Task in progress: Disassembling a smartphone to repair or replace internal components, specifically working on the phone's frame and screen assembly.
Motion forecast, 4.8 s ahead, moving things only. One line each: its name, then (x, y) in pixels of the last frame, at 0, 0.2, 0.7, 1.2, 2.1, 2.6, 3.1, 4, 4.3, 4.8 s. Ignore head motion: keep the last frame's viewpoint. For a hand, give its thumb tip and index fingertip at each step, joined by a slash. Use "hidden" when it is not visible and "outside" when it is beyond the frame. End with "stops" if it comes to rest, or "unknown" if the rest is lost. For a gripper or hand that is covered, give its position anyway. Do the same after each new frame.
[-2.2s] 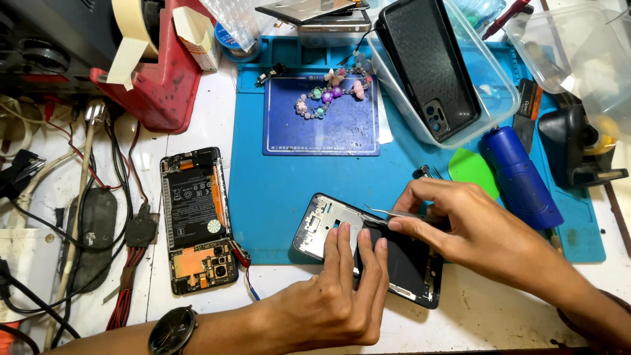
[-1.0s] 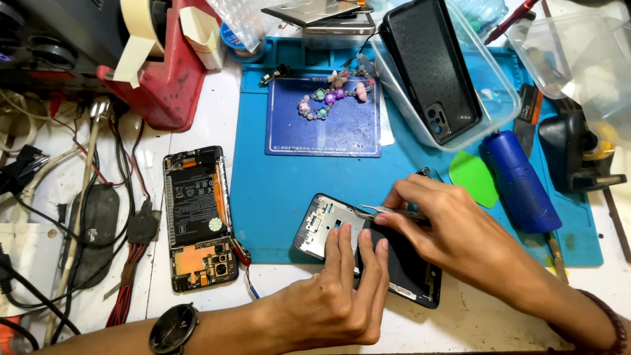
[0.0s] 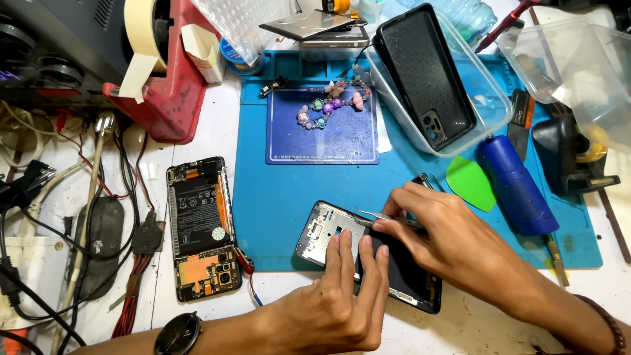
curved metal tweezers: (409, 223) (399, 221) (409, 224) (448, 199) (491, 224) stops
green-handled craft knife: (551, 241) (551, 241) (551, 241) (551, 241) (551, 241) (561, 241) (596, 254) (473, 323) (475, 325) (481, 326)
left hand: (374, 289)/(388, 251) (376, 289)/(388, 251) (374, 289)/(388, 249) (380, 291)/(388, 251) (391, 292)/(390, 256) (386, 291)/(391, 259) (372, 283)/(383, 252) stops
right hand: (377, 226)/(393, 227) (368, 223)/(382, 224) (378, 227)/(395, 229) (416, 208)/(420, 205) (610, 216)/(608, 201) (559, 257)/(570, 228) (352, 279)/(355, 278) (448, 314)/(446, 303) (453, 315)/(449, 302) (461, 318)/(457, 306)

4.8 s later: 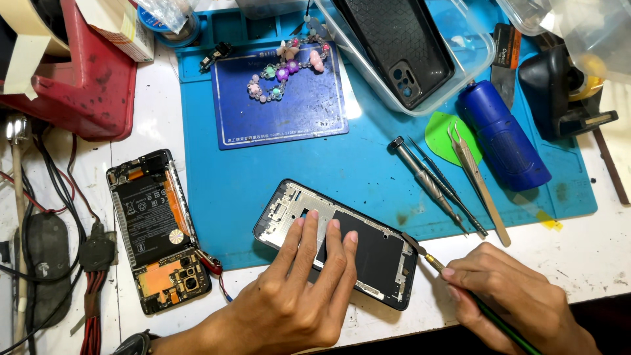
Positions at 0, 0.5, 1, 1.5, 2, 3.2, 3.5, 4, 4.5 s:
green-handled craft knife: (474, 300) (472, 293) (473, 297) (461, 285) (459, 286) (433, 274) (441, 275) (402, 257) (403, 259)
right hand: (453, 293)/(448, 280) (452, 292)/(449, 278) (453, 298)/(446, 286) (429, 276)/(429, 265) (435, 280)/(427, 264) (409, 272)/(400, 253) (417, 274)/(412, 258) (374, 248)/(379, 238) (377, 243)/(387, 244)

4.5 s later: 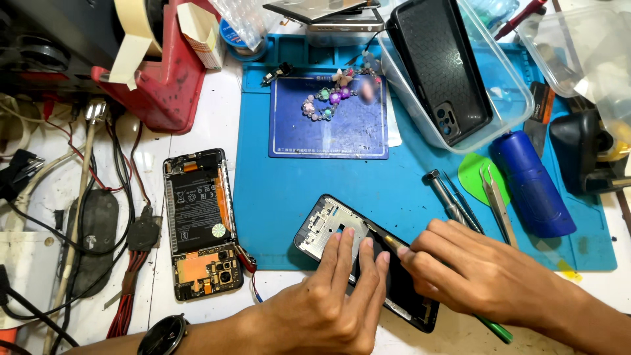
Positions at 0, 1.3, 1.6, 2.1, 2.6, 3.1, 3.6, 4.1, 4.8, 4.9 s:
green-handled craft knife: (438, 281) (400, 262) (403, 257) (403, 261) (406, 251) (399, 262) (417, 263) (417, 258) (538, 231) (533, 230)
left hand: (375, 292)/(388, 258) (370, 290)/(373, 266) (374, 289)/(377, 264) (375, 293)/(377, 268) (373, 288)/(380, 259) (373, 293)/(378, 265) (377, 286)/(384, 259) (377, 290)/(386, 258) (388, 302)/(396, 259) (390, 299)/(395, 259)
right hand: (409, 263)/(419, 265) (376, 251)/(386, 246) (378, 249)/(390, 245) (376, 248)/(389, 243) (387, 255)/(384, 243) (385, 264)/(384, 244) (395, 264)/(396, 248) (391, 257)/(398, 248) (536, 248)/(512, 216) (548, 258)/(514, 218)

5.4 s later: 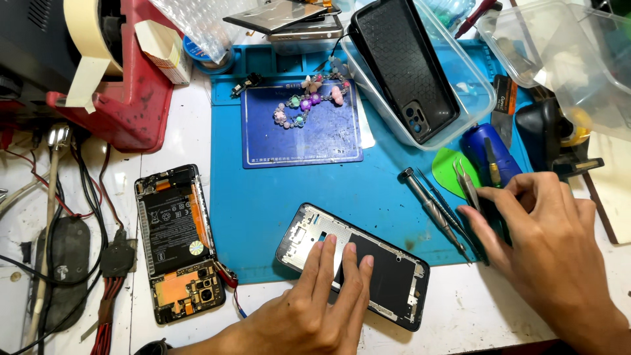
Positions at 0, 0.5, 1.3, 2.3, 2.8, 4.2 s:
curved metal tweezers: (482, 216) (436, 208) (378, 217) (368, 215) (366, 213) (367, 224)
left hand: (367, 299)/(374, 261) (355, 301)/(371, 263) (353, 300)/(369, 264) (349, 294)/(370, 260) (353, 294)/(372, 261) (355, 295)/(370, 262)
right hand: (469, 224)/(487, 189) (445, 223)/(433, 203) (372, 225)/(391, 227) (360, 225)/(384, 223) (351, 222)/(374, 223) (354, 228)/(378, 231)

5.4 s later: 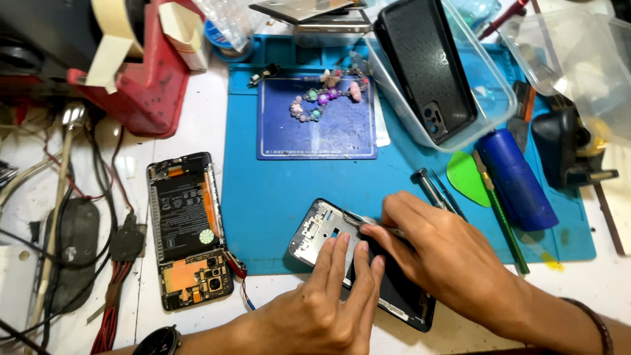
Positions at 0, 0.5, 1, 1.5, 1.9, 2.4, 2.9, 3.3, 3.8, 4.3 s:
phone screen and frame assembly: (363, 265) (364, 267) (364, 266) (363, 266) (363, 267) (374, 282) stops
curved metal tweezers: (390, 229) (409, 236) (408, 229) (394, 222) (393, 217) (399, 223) (396, 224) (397, 221) stops
left hand: (366, 294)/(381, 262) (368, 296)/(383, 262) (363, 294)/(382, 261) (362, 292)/(382, 260) (365, 298)/(382, 263) (374, 316)/(391, 283) (375, 309)/(391, 283) (370, 311)/(391, 284) stops
right hand: (369, 232)/(393, 234) (380, 240)/(417, 243) (378, 231)/(412, 238) (363, 226)/(393, 230) (362, 220)/(395, 226) (367, 226)/(399, 237) (365, 226)/(394, 238) (368, 227)/(400, 234) (363, 227)/(394, 237) (360, 222)/(394, 235)

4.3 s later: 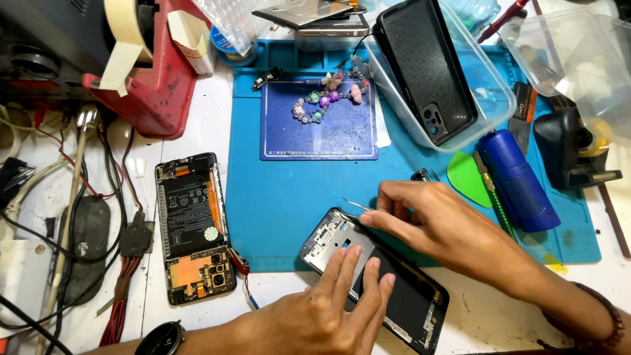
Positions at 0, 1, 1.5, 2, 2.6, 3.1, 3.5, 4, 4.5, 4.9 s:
curved metal tweezers: (393, 216) (401, 221) (397, 221) (398, 226) (399, 228) (401, 231) (398, 231) (400, 222) (408, 228) (403, 223)
right hand: (360, 219)/(393, 232) (368, 226)/(402, 239) (364, 223)/(398, 238) (369, 229)/(398, 242) (369, 231)/(399, 240) (372, 234)/(406, 245) (368, 233)/(401, 240) (368, 223)/(402, 240) (376, 229)/(412, 245) (371, 224)/(403, 239)

